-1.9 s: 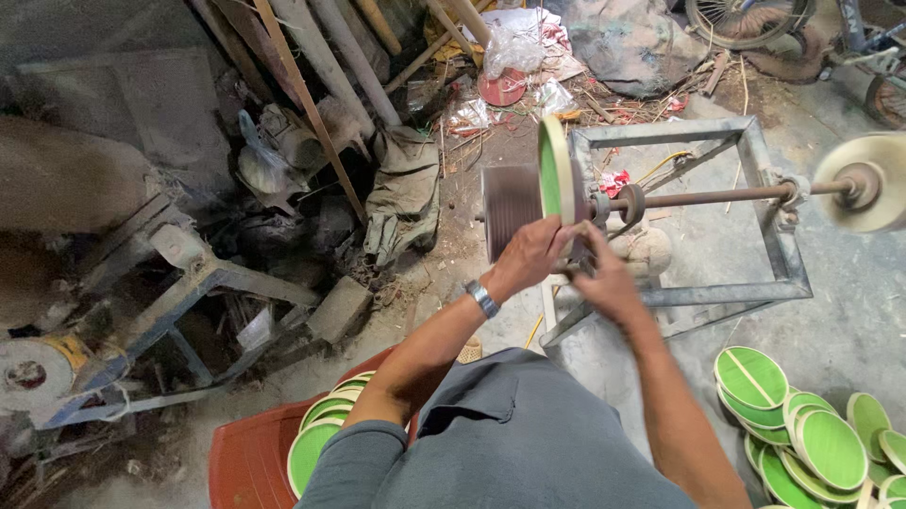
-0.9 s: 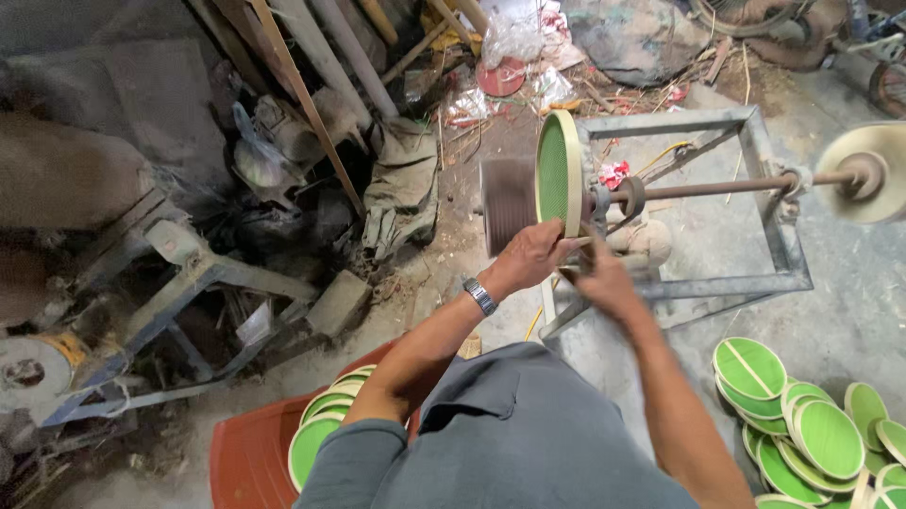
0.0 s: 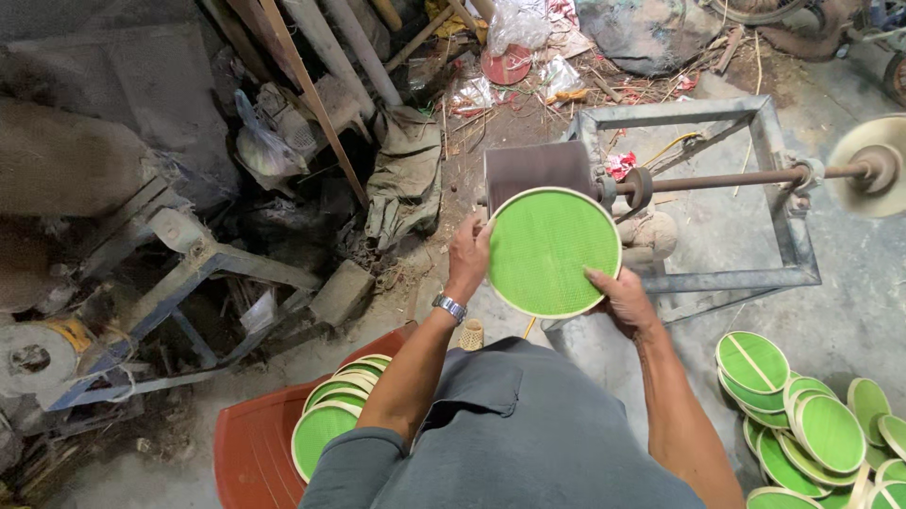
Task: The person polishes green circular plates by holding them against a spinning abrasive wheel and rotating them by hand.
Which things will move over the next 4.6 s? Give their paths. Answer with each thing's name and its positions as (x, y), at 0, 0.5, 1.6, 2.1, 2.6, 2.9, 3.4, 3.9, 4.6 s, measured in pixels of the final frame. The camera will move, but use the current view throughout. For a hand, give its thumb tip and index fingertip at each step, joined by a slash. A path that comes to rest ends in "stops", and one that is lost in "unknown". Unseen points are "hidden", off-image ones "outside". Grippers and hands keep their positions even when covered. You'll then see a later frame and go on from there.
green round plate with pale rim: (553, 253) (535, 240) (526, 233) stops
left hand: (489, 227)/(486, 223) (478, 236)/(476, 227) (470, 216)/(472, 207) (472, 206)/(465, 192) (465, 226)/(468, 218) (471, 212)/(469, 201) (471, 212)/(469, 195) (465, 216)/(465, 204) (470, 218)/(465, 201)
right hand: (591, 270)/(580, 269) (579, 245)/(579, 256) (561, 244)/(570, 241) (565, 248)/(568, 251) (568, 249)/(572, 250) (570, 244)/(568, 237) (566, 249)/(567, 237) (566, 250)/(574, 227) (565, 251)/(577, 228)

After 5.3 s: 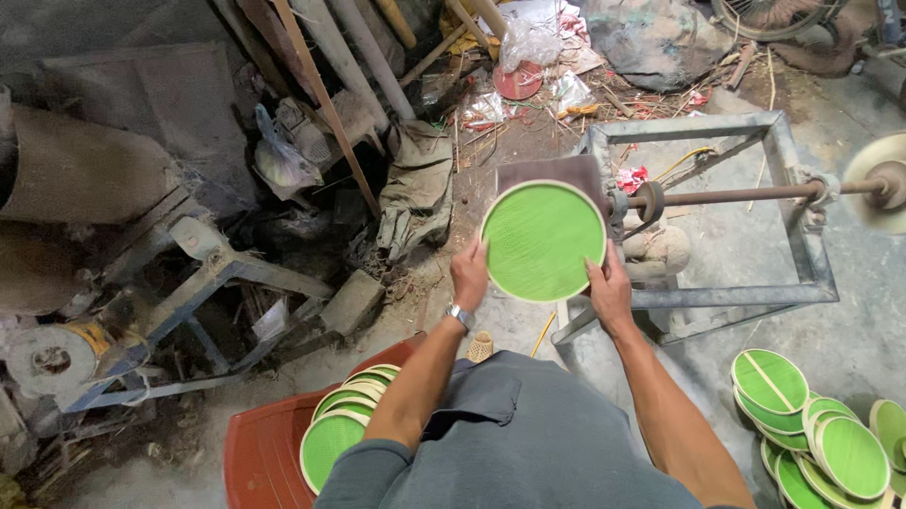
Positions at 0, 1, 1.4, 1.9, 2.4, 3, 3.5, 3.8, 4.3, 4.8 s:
green round plate with pale rim: (542, 240) (543, 246) (550, 243) (547, 256) (541, 259) (544, 261) (535, 234) (526, 231) (490, 219) (537, 218)
left hand: (481, 245)/(480, 233) (487, 239)/(481, 221) (487, 242)/(486, 231) (492, 265)/(491, 251) (486, 264)/(477, 247) (487, 262)/(478, 243) (485, 253)/(487, 247) (494, 267)/(499, 269) (497, 265)/(505, 266) (507, 270)/(506, 270)
right hand: (587, 261)/(605, 238) (588, 257)/(606, 234) (595, 258)/(613, 235) (587, 274)/(606, 247) (584, 275)/(603, 245) (583, 267)/(597, 243) (570, 237)/(577, 213) (521, 238)/(543, 208) (474, 233)/(481, 188) (536, 223)/(562, 195)

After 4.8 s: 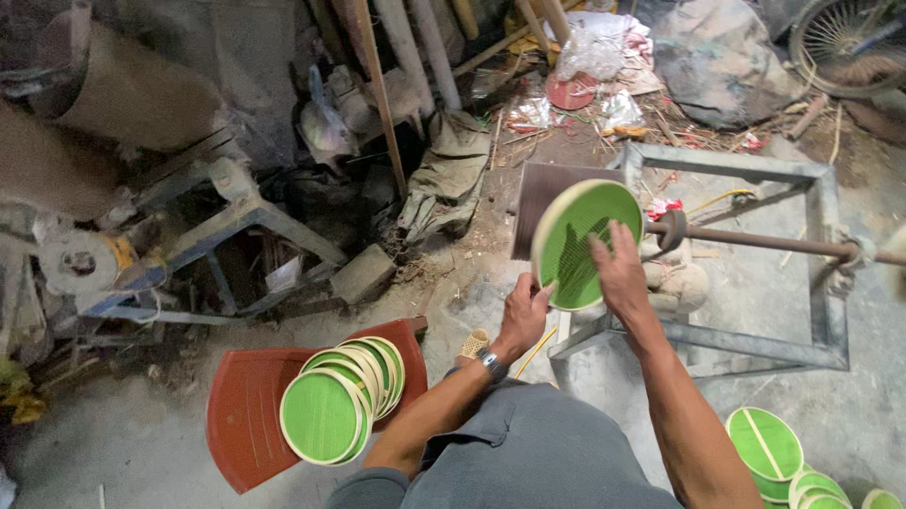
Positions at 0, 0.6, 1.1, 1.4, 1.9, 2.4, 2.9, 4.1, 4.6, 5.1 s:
green round plate with pale rim: (587, 245) (616, 267) (582, 273) (573, 278) (584, 259) (564, 255) (577, 255) (573, 252) (567, 245) (575, 258)
left hand: (545, 290)/(544, 290) (549, 250)/(541, 235) (521, 273)/(509, 243) (522, 237)/(525, 236) (527, 269)/(530, 262) (506, 264)/(509, 269) (529, 278)/(523, 269) (514, 263)/(514, 256) (507, 254)/(516, 256) (515, 266)/(515, 260)
right hand: (587, 249)/(618, 225) (644, 305)/(678, 278) (616, 304)/(645, 276) (611, 302)/(639, 275) (586, 265)/(598, 232) (538, 270)/(557, 236) (542, 253)/(576, 211) (537, 272)/(536, 253) (540, 268)/(539, 249) (541, 261)/(565, 229)

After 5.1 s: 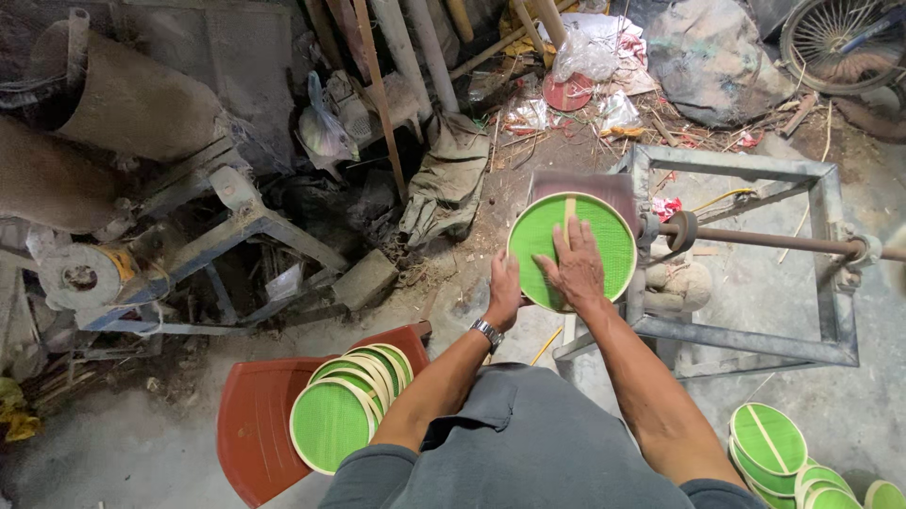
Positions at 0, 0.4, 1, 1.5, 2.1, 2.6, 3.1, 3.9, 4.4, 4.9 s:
green round plate with pale rim: (571, 253) (578, 258) (568, 246) (576, 255) (569, 264) (577, 248) (563, 239) (754, 384) outside outside
left hand: (512, 262)/(511, 257) (520, 260)/(525, 258) (509, 254)/(514, 251) (520, 265)/(529, 268) (515, 258)/(519, 261) (546, 281)/(544, 274) (538, 285)/(538, 280) (584, 332)/(590, 331) (558, 349)/(561, 346) (448, 345)/(449, 354)
right hand: (537, 257)/(560, 225) (533, 261)/(560, 220) (534, 262)/(542, 236) (539, 259)/(556, 229) (545, 267)/(558, 232) (529, 266)/(545, 228) (537, 246)/(551, 209) (684, 401)/(684, 382) outside (637, 409)/(633, 412)

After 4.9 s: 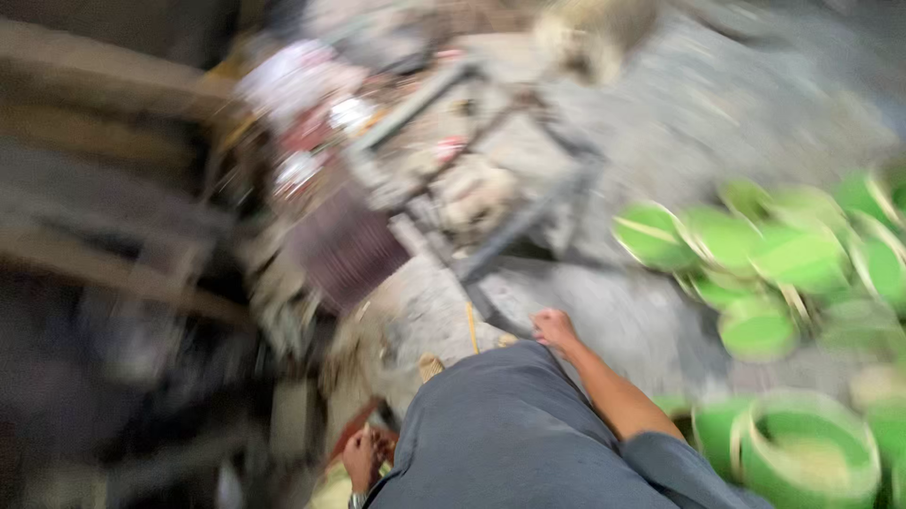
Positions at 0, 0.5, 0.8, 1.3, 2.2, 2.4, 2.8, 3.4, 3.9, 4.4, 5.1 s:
green round plate with pale rim: outside outside outside outside outside outside (253, 339) (332, 225) (316, 219) (333, 204) (350, 208)
left hand: (363, 414)/(373, 419) outside outside outside outside outside (317, 349)/(326, 337) (415, 264)/(394, 257) (415, 251)/(399, 249) (408, 227)/(396, 231) (433, 262)/(421, 251)
right hand: (530, 315)/(531, 319) (461, 348)/(471, 343) (465, 345)/(475, 337) (466, 349)/(477, 340) (445, 352)/(454, 342) (424, 357)/(429, 348) (348, 333)/(341, 311) (389, 224)/(399, 215) (422, 231)/(423, 208) (410, 243)/(417, 233) (404, 245)/(420, 237)

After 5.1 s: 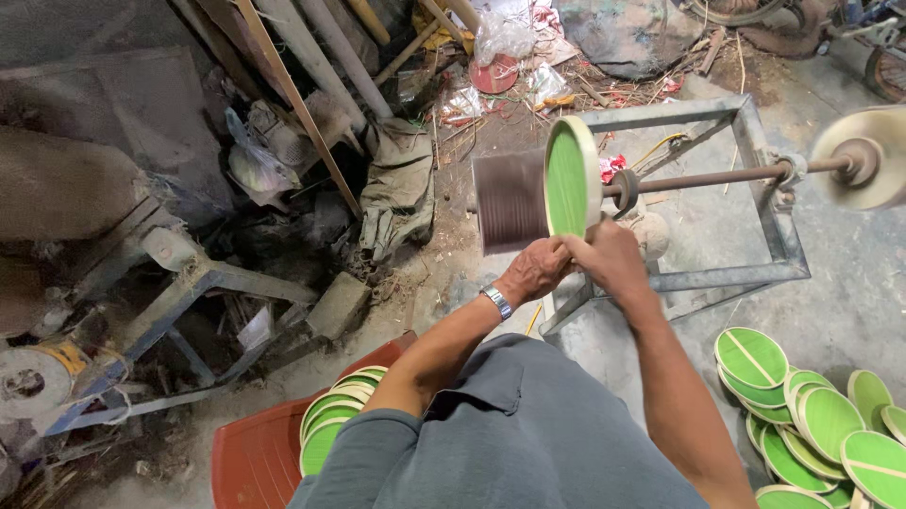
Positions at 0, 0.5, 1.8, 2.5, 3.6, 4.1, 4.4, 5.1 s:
left hand: (576, 267)/(572, 252) (599, 219)/(585, 214) (588, 216)/(573, 216) (565, 266)/(561, 254) (559, 272)/(548, 243) (573, 240)/(561, 233) (593, 212)/(578, 212) (572, 252)/(561, 240)
right hand: (566, 237)/(582, 239) (559, 242)/(564, 237) (563, 240)/(575, 242) (574, 235)/(594, 240) (565, 231)/(579, 241) (574, 276)/(601, 236) (565, 244)/(574, 245) (593, 239)/(601, 217)

